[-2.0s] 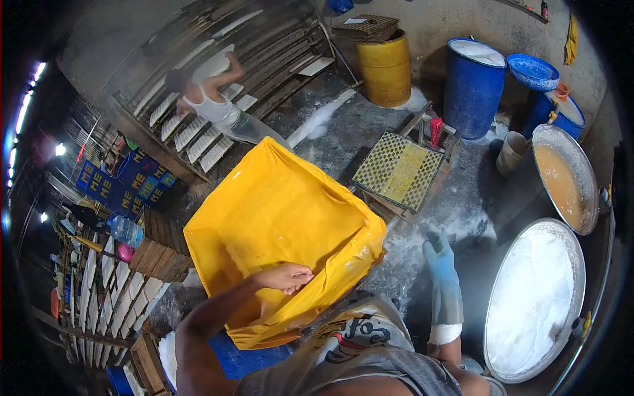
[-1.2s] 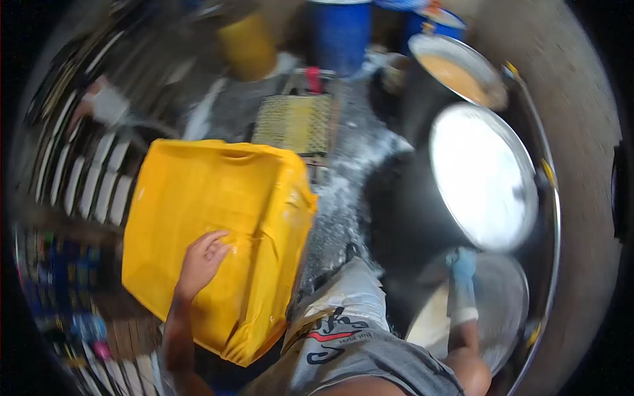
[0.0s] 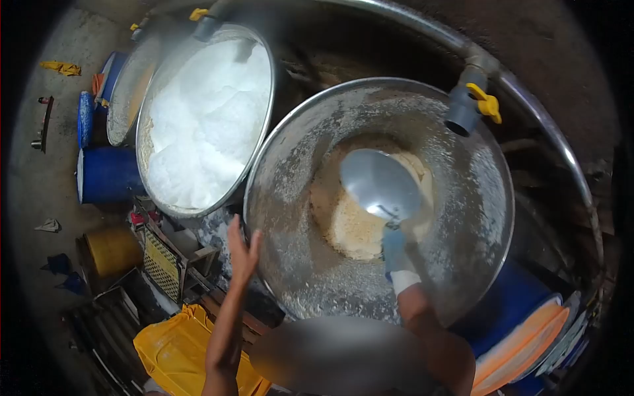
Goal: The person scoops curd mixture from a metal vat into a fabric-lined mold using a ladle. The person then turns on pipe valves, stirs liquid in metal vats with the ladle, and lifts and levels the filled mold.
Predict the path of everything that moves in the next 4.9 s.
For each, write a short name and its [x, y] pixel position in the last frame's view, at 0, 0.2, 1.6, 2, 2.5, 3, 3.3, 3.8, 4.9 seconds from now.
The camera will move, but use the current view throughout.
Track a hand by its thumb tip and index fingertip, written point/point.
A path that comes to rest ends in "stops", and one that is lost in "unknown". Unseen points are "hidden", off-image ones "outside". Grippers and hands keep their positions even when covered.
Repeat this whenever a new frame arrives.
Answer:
large metal ladle: [380, 184] [404, 165] [363, 256] [339, 292] [207, 370] [212, 376] [161, 362] [207, 238] [396, 159]
left hand: [256, 234]/[237, 218] [267, 235]/[235, 217] [278, 256]/[252, 245] [332, 328]/[337, 327] [333, 328]/[339, 323] [338, 336]/[340, 331] [344, 334]/[349, 330] [315, 327]/[319, 325] [246, 237]/[215, 220]
right hand: [390, 223]/[389, 226] [397, 200]/[396, 204] [402, 302]/[404, 304] [397, 340]/[400, 341] [251, 392]/[259, 394] [232, 375]/[239, 375] [186, 360]/[189, 359] [256, 294]/[262, 290] [389, 188]/[392, 191]

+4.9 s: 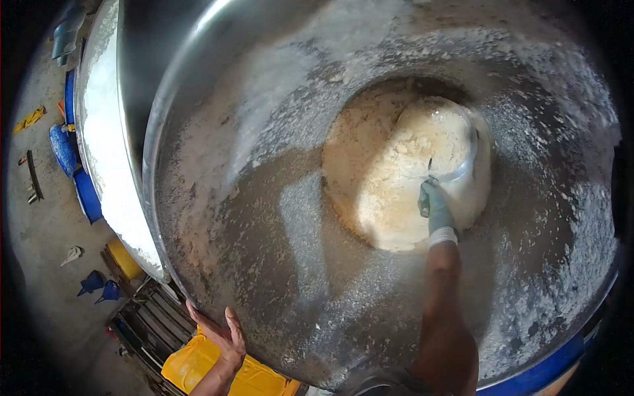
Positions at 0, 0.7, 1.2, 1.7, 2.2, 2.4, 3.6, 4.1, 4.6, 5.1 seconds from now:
large metal ladle: [436, 142] [351, 295] [312, 370] outside [232, 383] [203, 380] [440, 261] [432, 186] [368, 227] [291, 367]
left hand: [227, 313]/[188, 301] [264, 304]/[235, 286] [343, 343]/[351, 336] [309, 378]/[308, 369] [298, 392]/[297, 375] [302, 387]/[298, 373] [242, 290]/[209, 277] [229, 311]/[189, 303] [262, 300]/[219, 279] [338, 324]/[340, 320]
right hand: [424, 183]/[427, 189] [383, 341]/[386, 348] outside outside [239, 390]/[244, 388] [217, 383]/[220, 381] [421, 246]/[418, 248] [426, 211]/[427, 216] [391, 290]/[392, 295] outside

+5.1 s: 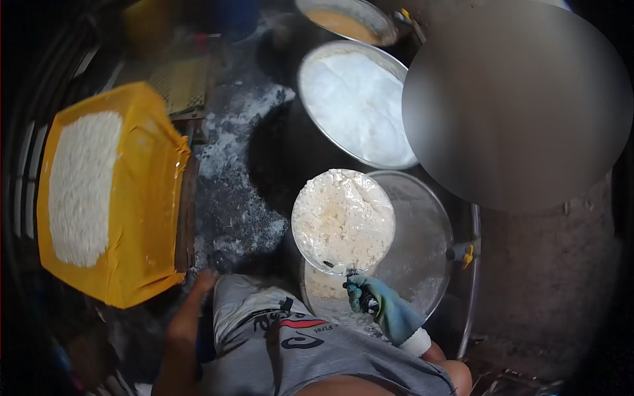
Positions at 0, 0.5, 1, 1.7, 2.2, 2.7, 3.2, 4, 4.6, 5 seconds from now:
large metal ladle: [343, 223] [147, 199] [91, 195] [357, 159] [373, 264] [346, 259] [317, 253] [371, 237] [165, 212] [92, 210]
left hand: [219, 272]/[214, 272] [172, 316]/[173, 313] [178, 314]/[184, 312] [203, 282]/[204, 283] [344, 175]/[340, 154] [342, 165]/[349, 135] [341, 173]/[347, 144] [228, 286]/[222, 283] [131, 304]/[124, 291] [134, 293]/[139, 281]
right hand: [352, 280]/[349, 285] [207, 279]/[206, 290] [129, 225]/[132, 232] [332, 212]/[333, 216] [361, 289]/[360, 291] [352, 276]/[350, 278] [334, 269]/[333, 273] [378, 295]/[377, 300] [231, 290]/[225, 303] [129, 237]/[132, 246]

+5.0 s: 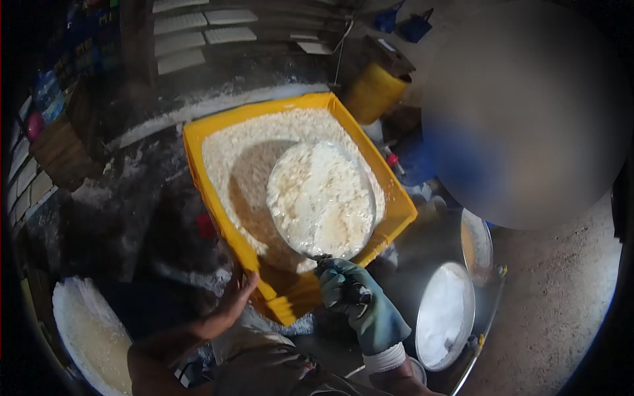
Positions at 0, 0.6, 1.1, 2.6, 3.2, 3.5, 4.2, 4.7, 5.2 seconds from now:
large metal ladle: [321, 201] [473, 187] [370, 381] [376, 362] [402, 367] [402, 305] [322, 202] [499, 269] [366, 389]
left hand: [257, 276]/[247, 262] [252, 265]/[216, 223] [400, 325]/[411, 308] [394, 338]/[403, 324] [258, 302]/[230, 284] [274, 322]/[267, 313] [271, 343]/[264, 332] [263, 318]/[257, 315] [397, 322]/[400, 312]
right hand: [337, 262]/[327, 266] [454, 258]/[454, 256] [343, 383]/[342, 383] [362, 385]/[361, 388] [382, 394]/outside [393, 363]/[388, 368] [344, 248]/[339, 256] [447, 304]/[444, 303] [345, 391]/[345, 392]

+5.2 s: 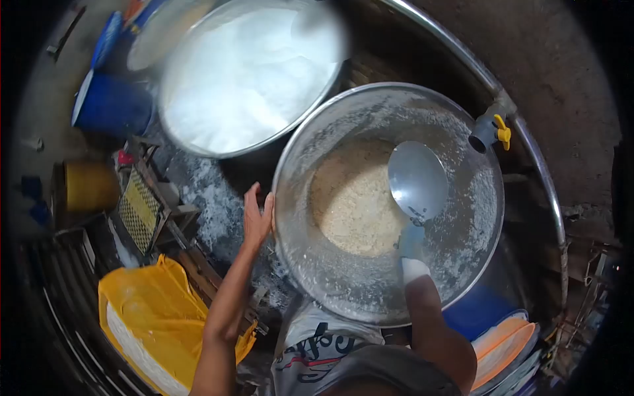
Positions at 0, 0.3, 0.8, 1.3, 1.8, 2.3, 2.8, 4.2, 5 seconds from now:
large metal ladle: [417, 180] [399, 179] [347, 197] [343, 209] [374, 222] [215, 330] [163, 369] [363, 180] [359, 213]
left hand: [271, 196]/[259, 185] [278, 182]/[261, 166] [244, 195]/[217, 178] [295, 183]/[277, 166] [294, 320]/[285, 315] [249, 383]/[245, 370] [250, 388]/[246, 373] [258, 285]/[259, 284] [269, 190]/[241, 165]
right hand: [409, 222]/[410, 223] [389, 220]/[390, 222] [366, 217]/[366, 218] [374, 246]/[375, 249] [413, 276]/[416, 282] [284, 365]/[288, 370] [186, 375]/[192, 379] [358, 235]/[360, 235] [376, 235]/[377, 237]

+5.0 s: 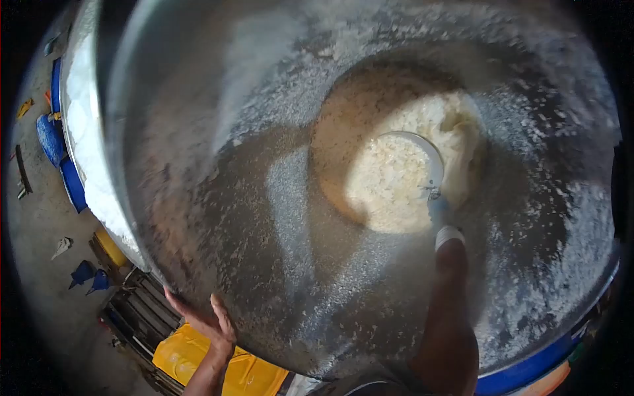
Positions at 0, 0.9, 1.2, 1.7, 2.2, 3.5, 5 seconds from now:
large metal ladle: [399, 176] [354, 275] [366, 320] [236, 380] [230, 384] [450, 249] [330, 240]
left hand: [211, 298]/[166, 286] [247, 299]/[215, 279] [316, 322]/[311, 312] [320, 355]/[319, 348] [295, 372]/[294, 358] [227, 337]/[201, 325] [243, 297]/[212, 283]
right hand: [426, 206]/[428, 209] [405, 326]/[407, 335] [427, 366]/[427, 370] outside [241, 391]/[246, 392] [420, 286]/[417, 291] [364, 289]/[367, 296]

